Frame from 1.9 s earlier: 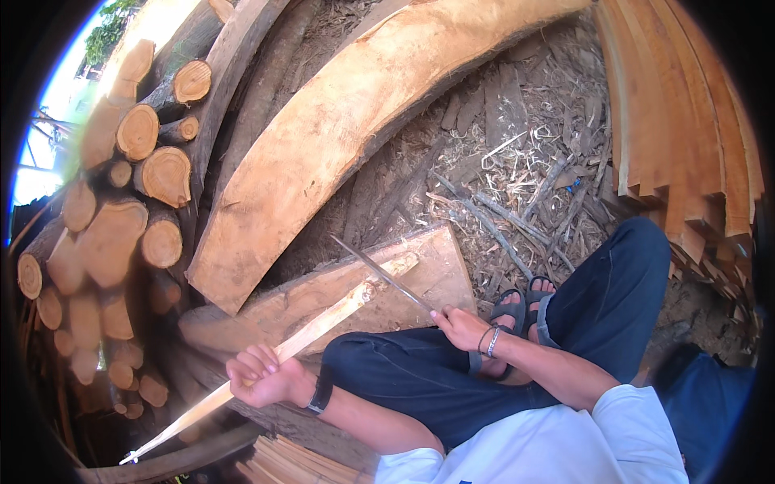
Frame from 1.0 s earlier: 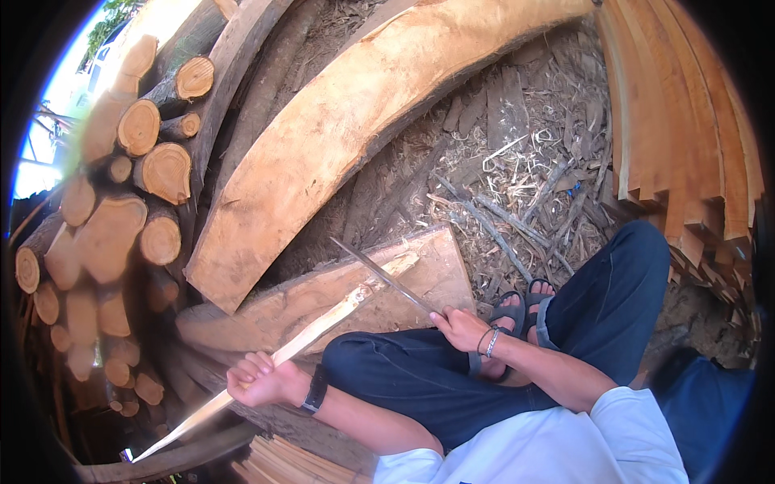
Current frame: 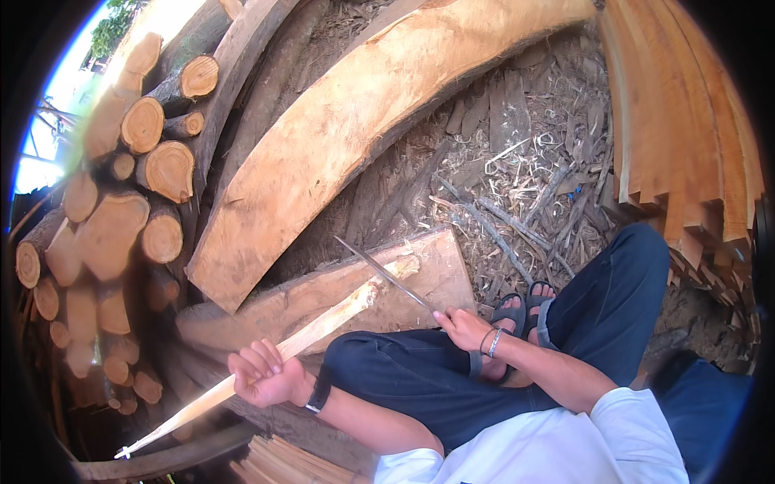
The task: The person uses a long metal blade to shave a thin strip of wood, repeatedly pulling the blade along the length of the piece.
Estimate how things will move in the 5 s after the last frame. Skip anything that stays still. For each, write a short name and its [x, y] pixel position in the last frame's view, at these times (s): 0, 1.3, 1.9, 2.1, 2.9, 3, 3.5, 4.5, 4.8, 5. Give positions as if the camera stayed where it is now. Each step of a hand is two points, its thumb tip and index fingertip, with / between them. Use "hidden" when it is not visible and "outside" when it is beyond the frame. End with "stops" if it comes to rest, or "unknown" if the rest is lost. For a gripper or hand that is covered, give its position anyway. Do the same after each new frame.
long metal machete: [402, 287] [407, 280] [404, 283] [402, 285] [420, 273] [404, 281] [399, 282] [398, 281] [405, 279] [396, 286]

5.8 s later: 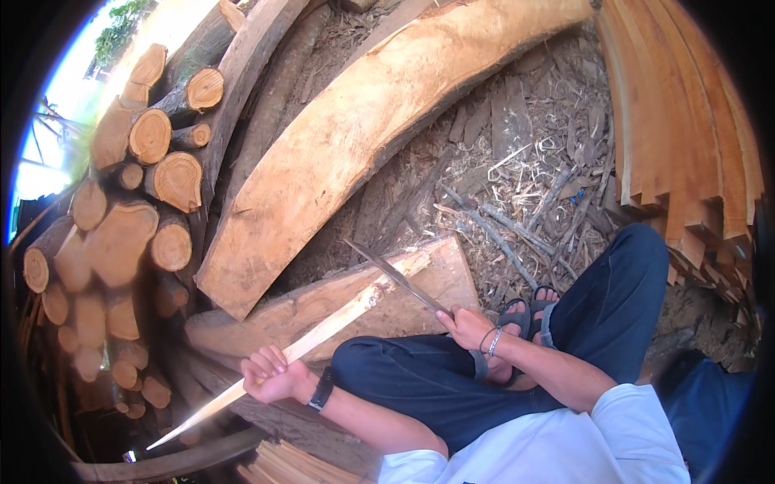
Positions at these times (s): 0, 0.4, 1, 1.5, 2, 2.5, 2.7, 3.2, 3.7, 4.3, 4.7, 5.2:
thin pale wooden stick: [297, 348] [297, 348] [296, 347] [297, 348] [298, 348] [300, 348] [301, 347] [296, 348] [260, 375] [253, 368] [250, 374] [235, 327]
long metal machete: [411, 287] [404, 288] [417, 279] [402, 287] [412, 282] [407, 286] [434, 278] [449, 268] [461, 267] [448, 280] [472, 269] [463, 267]
left hand: [241, 369]/[262, 377] [242, 368]/[262, 377] [242, 366]/[262, 375] [244, 369]/[263, 377] [248, 370]/[267, 378] [247, 370]/[266, 377] [250, 370]/[268, 377] [243, 364]/[264, 375] [257, 354]/[277, 364] [255, 340]/[282, 350] [253, 348]/[278, 355] [294, 293]/[308, 303]
right hand: [439, 312]/[455, 322] [434, 313]/[451, 325] [441, 306]/[458, 323] [435, 311]/[452, 324] [439, 307]/[457, 324] [440, 311]/[456, 322] [453, 304]/[469, 318] [463, 305]/[477, 311] [496, 302]/[507, 306] [480, 305]/[497, 319] [499, 310]/[509, 311] [490, 300]/[505, 310]

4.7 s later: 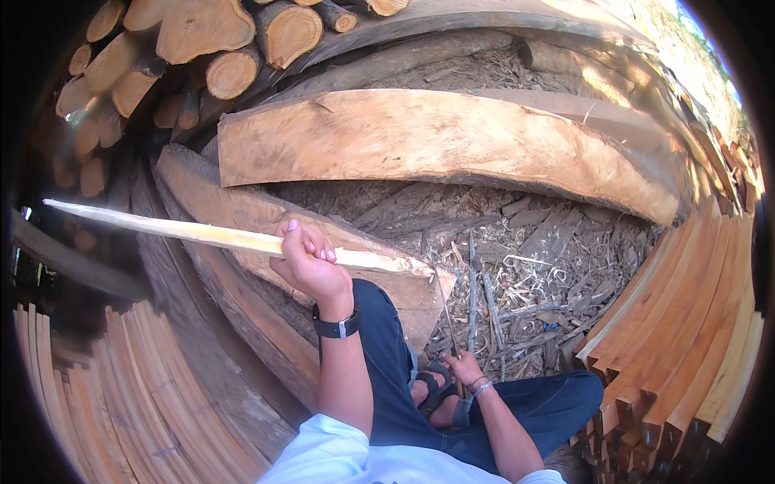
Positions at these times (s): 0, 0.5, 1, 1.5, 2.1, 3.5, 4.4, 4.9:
thin pale wooden stick: [257, 242] [277, 188] [274, 184] [283, 226] [289, 247] [294, 248] [324, 308] [345, 322]
long metal machete: [446, 311] [442, 304] [434, 292] [437, 293] [433, 298] [426, 293] [408, 293] [418, 289]
left hand: [285, 222]/[303, 249] [365, 213]/[367, 230] [369, 206]/[371, 236] [340, 216]/[351, 243] [320, 229]/[332, 255] [330, 233]/[333, 260] [291, 307]/[296, 324] [315, 330]/[317, 342]
right hand: [441, 357]/[446, 363] [442, 344]/[447, 360] [449, 338]/[442, 362] [447, 333]/[442, 357] [443, 336]/[437, 358] [434, 331]/[430, 354] [429, 333]/[433, 358] [430, 328]/[432, 350]

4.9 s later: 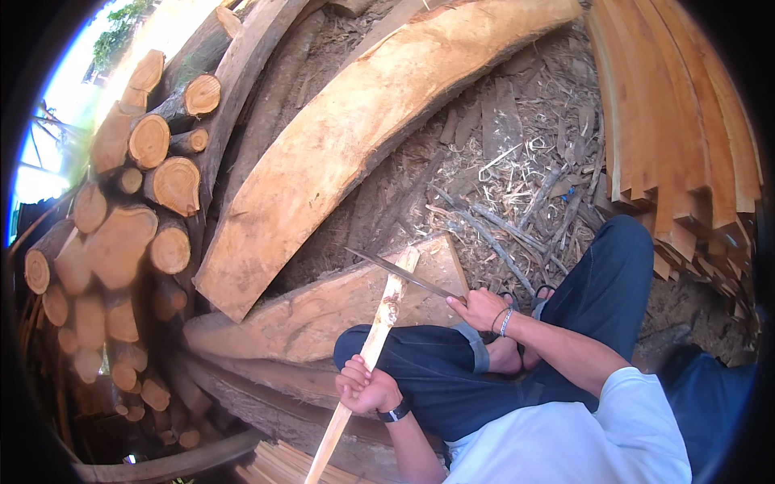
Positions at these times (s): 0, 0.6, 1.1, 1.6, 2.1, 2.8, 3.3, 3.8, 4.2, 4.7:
thin pale wooden stick: [366, 359] [370, 355] [362, 356] [352, 354] [345, 350] [345, 347] [339, 350] stops
long metal machete: [414, 278] [417, 275] [418, 275] [421, 272] [417, 278] [430, 268] [432, 266] [427, 275] stops
left hand: [346, 384]/[358, 390] [351, 381]/[361, 387] [339, 380]/[352, 386] [328, 371]/[342, 379] [320, 367]/[336, 376] [319, 360]/[335, 368] [316, 360]/[332, 369] [317, 359]/[331, 369] [311, 361]/[327, 369] [314, 363]/[327, 376]
right hand: [449, 301]/[471, 314] [453, 296]/[476, 311] [456, 297]/[479, 311] [460, 297]/[481, 311] [460, 298]/[483, 312] [463, 291]/[484, 306] [464, 290]/[484, 305] [463, 298]/[484, 311] stops

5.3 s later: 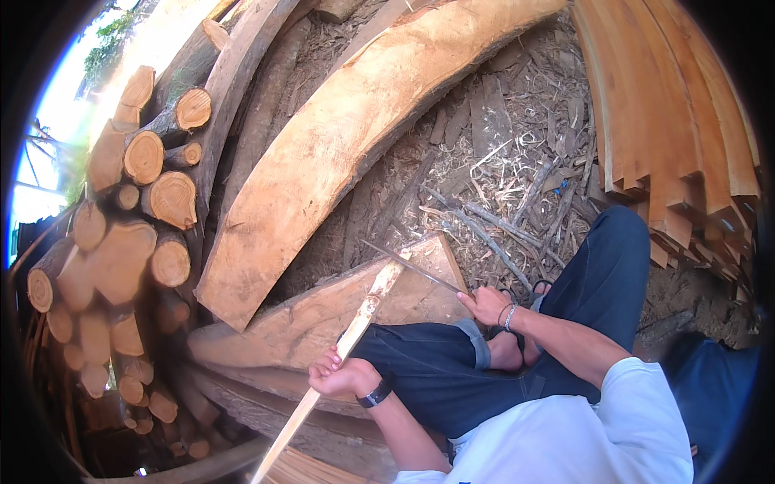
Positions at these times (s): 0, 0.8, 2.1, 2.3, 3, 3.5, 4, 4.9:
thin pale wooden stick: [338, 353] [334, 350] [272, 365] [205, 296] [171, 260] [182, 297] [180, 310] [194, 322]
long metal machete: [424, 272] [428, 269] [403, 288] [411, 270] [386, 238] [397, 259] [401, 261] [396, 268]
left hand: [313, 366]/[327, 377] [313, 361]/[325, 372] [316, 306]/[327, 321] [246, 259]/[267, 276] [133, 275]/[193, 253] [135, 311]/[188, 288] [141, 334]/[194, 309] [147, 344]/[199, 321]
right hand: [458, 292]/[480, 306] [459, 293]/[476, 308] [461, 318]/[477, 335] [459, 306]/[473, 329] [448, 293]/[463, 319] [452, 291]/[460, 326] [451, 299]/[467, 321] [451, 313]/[465, 328]

